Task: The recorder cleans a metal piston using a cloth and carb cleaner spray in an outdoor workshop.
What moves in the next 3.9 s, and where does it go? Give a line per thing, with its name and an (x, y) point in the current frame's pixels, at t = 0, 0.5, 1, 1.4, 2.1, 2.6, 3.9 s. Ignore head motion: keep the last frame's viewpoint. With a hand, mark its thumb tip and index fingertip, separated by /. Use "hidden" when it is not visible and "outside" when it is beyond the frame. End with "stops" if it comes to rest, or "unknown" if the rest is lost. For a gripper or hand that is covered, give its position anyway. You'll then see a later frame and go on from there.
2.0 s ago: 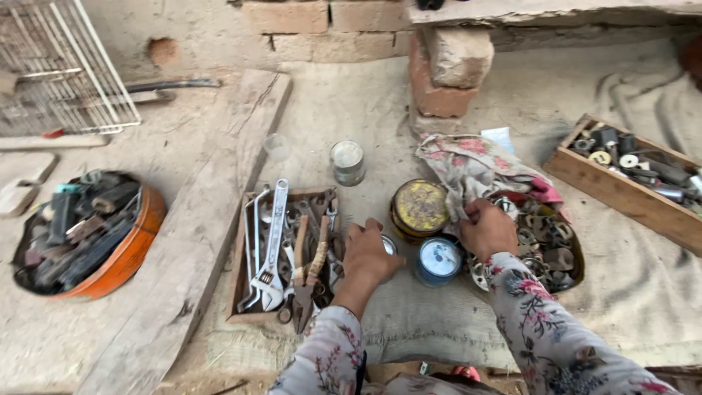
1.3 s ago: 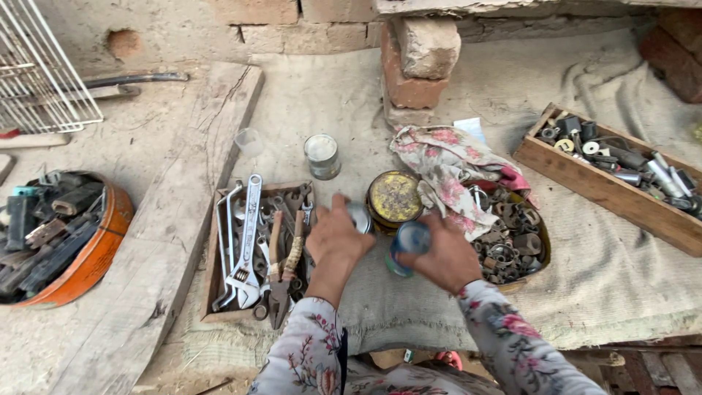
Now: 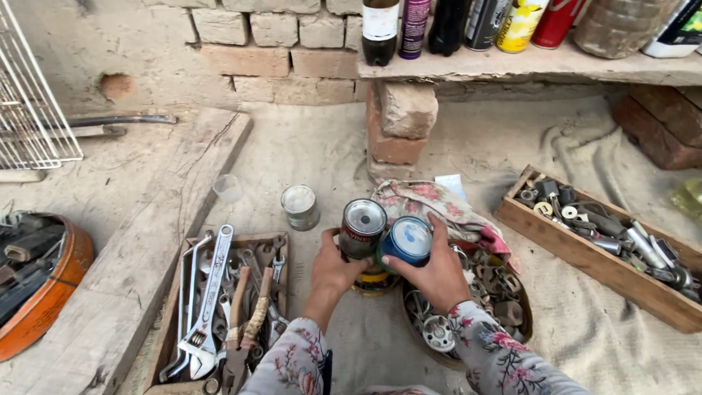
blue paint can: (407, 242) (425, 224) (425, 205) (421, 203) (484, 214) (519, 213) (489, 194)
floral cloth rag: (439, 208) (439, 208) (455, 236) (463, 215) (482, 260) (491, 249) (477, 200)
left hand: (371, 263)/(336, 231) (438, 228)/(408, 204) (427, 194)/(408, 196) (439, 196)/(408, 201) (498, 202)/(446, 205) (511, 192)/(476, 219) (515, 166)/(508, 177)
right hand: (388, 260)/(434, 213) (438, 213)/(437, 219) (435, 219)/(438, 225) (496, 195)/(480, 201) (544, 209)/(509, 203) (578, 199)/(543, 198) (581, 199)/(568, 181)

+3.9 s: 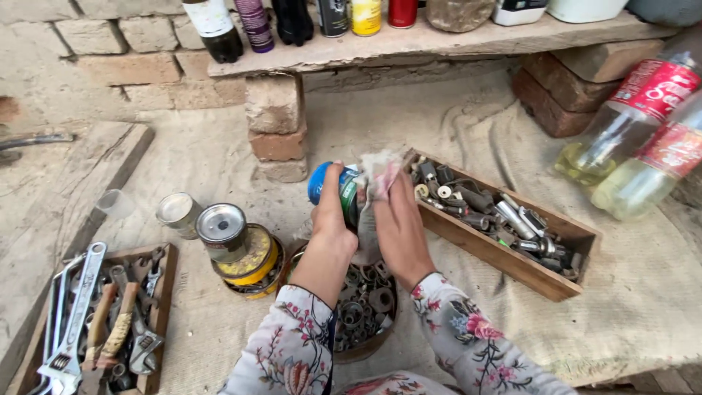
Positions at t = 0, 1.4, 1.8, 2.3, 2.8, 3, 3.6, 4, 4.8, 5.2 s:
blue paint can: (333, 190) (372, 132) (355, 61) (341, 38) (340, 29) stops
red and black paint can: (223, 233) (223, 233) (223, 233) (223, 233) (223, 233) (223, 233) (255, 218) (293, 200) (373, 224) (376, 194)
floral cloth rag: (375, 192) (375, 256) (375, 256) (375, 256) (375, 256) (375, 256) (398, 236) (402, 242) (361, 187) (393, 244)
left hand: (339, 162)/(349, 172) (389, 147)/(347, 107) (354, 78)/(316, 50) (332, 60)/(318, 57) (329, 63)/(319, 56) (294, 97)/(286, 94) (257, 232)/(229, 192) (296, 207)/(266, 171) (360, 190)/(359, 192) (363, 175)/(343, 164)
right hand: (388, 193)/(388, 174) (370, 163)/(386, 137) (331, 85)/(366, 67) (324, 55)/(356, 47) (342, 57)/(351, 50) (330, 95)/(332, 91) (336, 239)/(368, 211) (375, 239)/(384, 220) (378, 182)/(374, 172) (406, 178)/(385, 184)

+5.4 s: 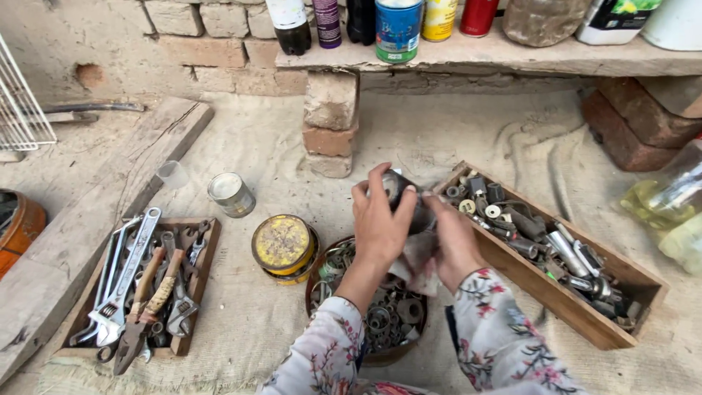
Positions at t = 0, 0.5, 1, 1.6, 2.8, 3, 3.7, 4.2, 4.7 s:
red and black paint can: (404, 201) (424, 211) (399, 200) (420, 203) (405, 222) (404, 224) (401, 230) (409, 232) (409, 231)
floral cloth rag: (420, 255) (427, 279) (442, 190) (432, 271) (427, 276) (424, 279) (422, 285) (418, 289) (414, 290)
left hand: (414, 191)/(386, 164) (438, 206)/(419, 172) (414, 195)/(384, 179) (425, 180)/(391, 184) (426, 207)/(386, 217) (425, 209)/(386, 220) (416, 209)/(391, 221) (428, 211)/(394, 217) (431, 209)/(400, 214)
right hand: (433, 193)/(419, 194) (452, 198)/(440, 213) (420, 186)/(426, 176) (453, 184)/(437, 192) (445, 201)/(434, 200) (443, 203)/(432, 206) (439, 214)/(427, 215) (441, 213)/(428, 217) (445, 213)/(439, 214)

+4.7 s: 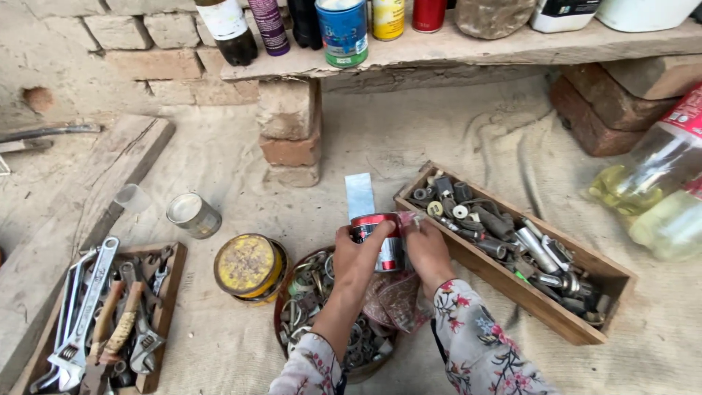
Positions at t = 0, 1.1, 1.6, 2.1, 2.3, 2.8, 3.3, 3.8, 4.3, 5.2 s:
red and black paint can: (377, 241) (393, 232) (399, 233) (405, 227) (398, 232) (362, 204) (373, 114) (402, 50) (403, 36) (415, 35)
floral cloth rag: (397, 294) (405, 274) stops
left hand: (390, 223)/(363, 227) (421, 230)/(376, 210) (424, 231)/(378, 209) (435, 235)/(385, 202) (425, 246)/(375, 208) (373, 223)/(332, 172) (366, 105)/(337, 70) (360, 62)/(361, 62) (366, 44)/(380, 54) (380, 38)/(395, 46)
right hand: (411, 221)/(407, 221) (403, 273)/(407, 225) (397, 265)/(409, 221) (401, 260)/(418, 216) (388, 269)/(406, 224) (343, 237)/(376, 198) (336, 127)/(382, 106) (359, 54)/(416, 42) (373, 38)/(421, 20) (408, 48)/(413, 46)

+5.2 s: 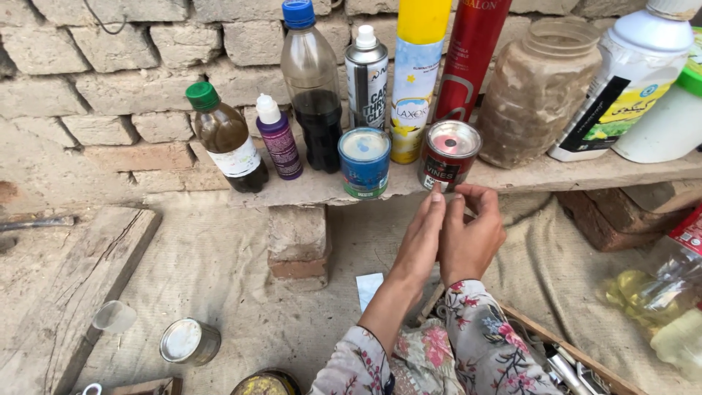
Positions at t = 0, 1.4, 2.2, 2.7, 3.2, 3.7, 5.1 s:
silver can with white and green label: (190, 342) (190, 342) (190, 342) (190, 342) (198, 328) (198, 325) outside
floral cloth rag: (426, 357) (419, 330) (420, 315) (355, 296) (302, 302) (306, 319) (431, 308)
left hand: (434, 196)/(439, 184) outside/(317, 386) outside outside (199, 357)/(165, 327) (207, 344)/(188, 336) outside/(394, 394)
right hand: (458, 196)/(463, 192) outside/(409, 386) outside outside (253, 356)/(269, 335) (262, 357)/(277, 335) outside/(441, 391)

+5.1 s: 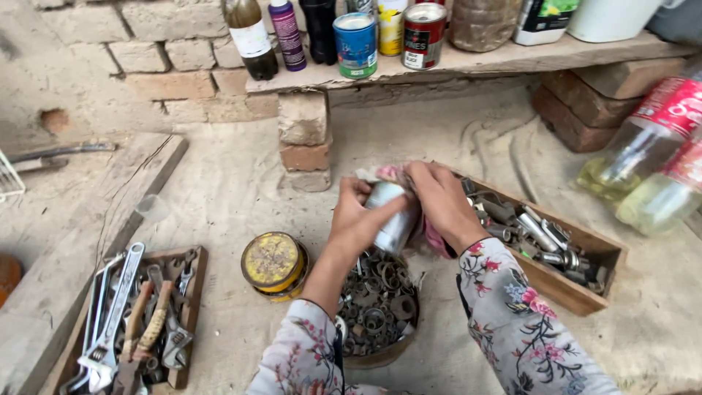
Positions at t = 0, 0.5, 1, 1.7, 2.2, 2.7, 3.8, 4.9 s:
silver can with white and green label: (392, 216) (394, 195) (385, 198) (402, 186) (382, 174) (381, 178) (367, 199) (397, 184)
floral cloth rag: (417, 208) (419, 206) (413, 196) (419, 224) (413, 214) (403, 201) (393, 209) (407, 237)
left hand: (403, 198)/(369, 187) (415, 209)/(377, 172) (380, 163)/(390, 191) (404, 182)/(381, 168) (372, 165)/(377, 181) (387, 156)/(365, 162) (335, 153)/(327, 158) (376, 152)/(379, 162)
right hand: (415, 164)/(403, 176) (391, 175)/(396, 176) (400, 160)/(402, 167) (414, 158)/(406, 166) (441, 164)/(427, 167) (409, 147)/(394, 153) (388, 160)/(375, 165) (416, 161)/(397, 168)

